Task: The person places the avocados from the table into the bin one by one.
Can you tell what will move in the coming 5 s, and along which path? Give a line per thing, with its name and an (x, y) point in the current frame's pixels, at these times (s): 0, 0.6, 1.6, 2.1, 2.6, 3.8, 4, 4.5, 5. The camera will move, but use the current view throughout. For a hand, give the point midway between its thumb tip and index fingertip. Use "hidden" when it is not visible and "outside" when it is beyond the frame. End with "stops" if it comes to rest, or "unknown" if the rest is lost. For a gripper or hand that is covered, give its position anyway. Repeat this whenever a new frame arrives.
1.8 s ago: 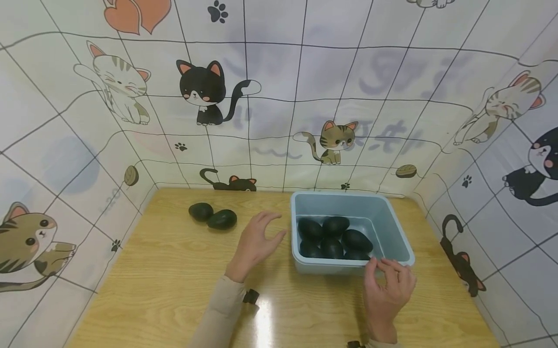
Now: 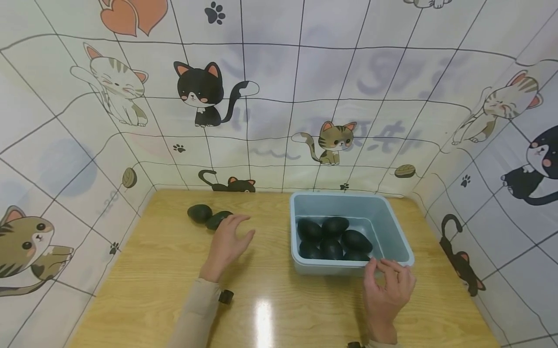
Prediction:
dark green avocado: (219, 219) (219, 219) (226, 222) (226, 220) (227, 221) (232, 227) (232, 227) stops
dark green avocado: (200, 213) (200, 213) (200, 213) (197, 214) (195, 223) (200, 227) stops
left hand: (256, 225) (247, 220) (240, 217) (236, 215) (235, 217) (242, 224) (242, 223) (244, 223) (246, 220)

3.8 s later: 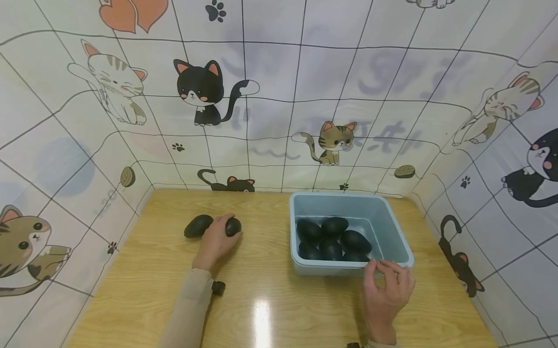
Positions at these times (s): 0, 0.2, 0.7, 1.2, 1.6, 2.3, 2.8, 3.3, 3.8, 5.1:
dark green avocado: (231, 227) (232, 228) (233, 227) (235, 225) (235, 223) (238, 223) (238, 221) (240, 220) (243, 217) (264, 222)
left hand: (241, 223) (241, 223) (243, 223) (245, 220) (246, 219) (248, 217) (249, 216) (251, 215) (255, 212) (276, 217)

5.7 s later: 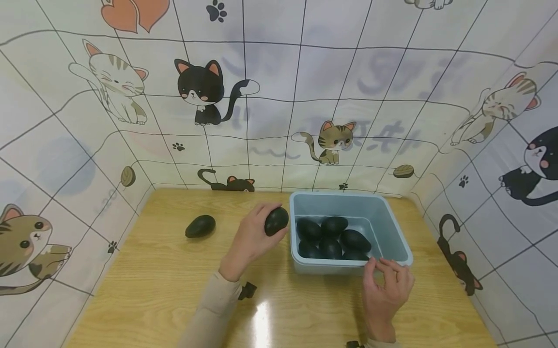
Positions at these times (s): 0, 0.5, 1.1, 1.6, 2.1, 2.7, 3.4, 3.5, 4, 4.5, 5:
dark green avocado: (276, 221) (285, 225) (301, 231) (307, 233) (314, 234) (312, 235) (306, 230) (305, 229) stops
left hand: (288, 217) (298, 221) (314, 227) (321, 230) (327, 231) (328, 230) (317, 228) (315, 228) (309, 228) (294, 227) (288, 227)

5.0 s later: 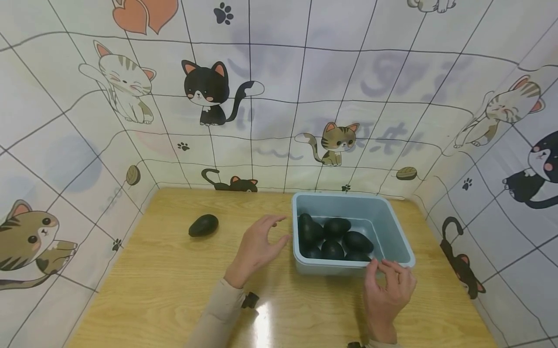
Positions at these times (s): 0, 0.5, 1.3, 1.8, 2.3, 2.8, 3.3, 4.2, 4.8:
left hand: (291, 227) (284, 226) (267, 224) (259, 225) (245, 224) (235, 221) (213, 217) (209, 220) (215, 222)

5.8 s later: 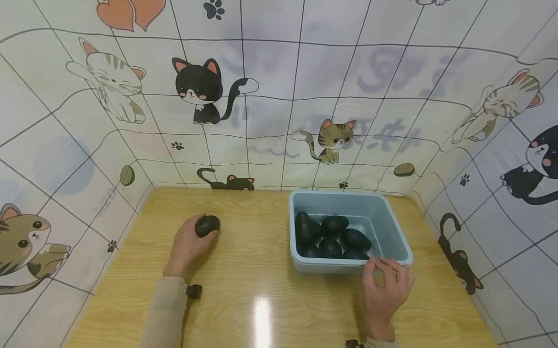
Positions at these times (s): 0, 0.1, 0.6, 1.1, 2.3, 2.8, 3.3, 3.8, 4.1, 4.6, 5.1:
dark green avocado: (207, 226) (208, 226) (214, 223) (218, 221) (240, 216) (250, 215) (267, 214) (288, 218) (301, 223) (313, 225) (314, 230)
left hand: (214, 222) (214, 222) (220, 220) (225, 218) (248, 213) (259, 212) (277, 212) (298, 217) (312, 222) (324, 223) (332, 221)

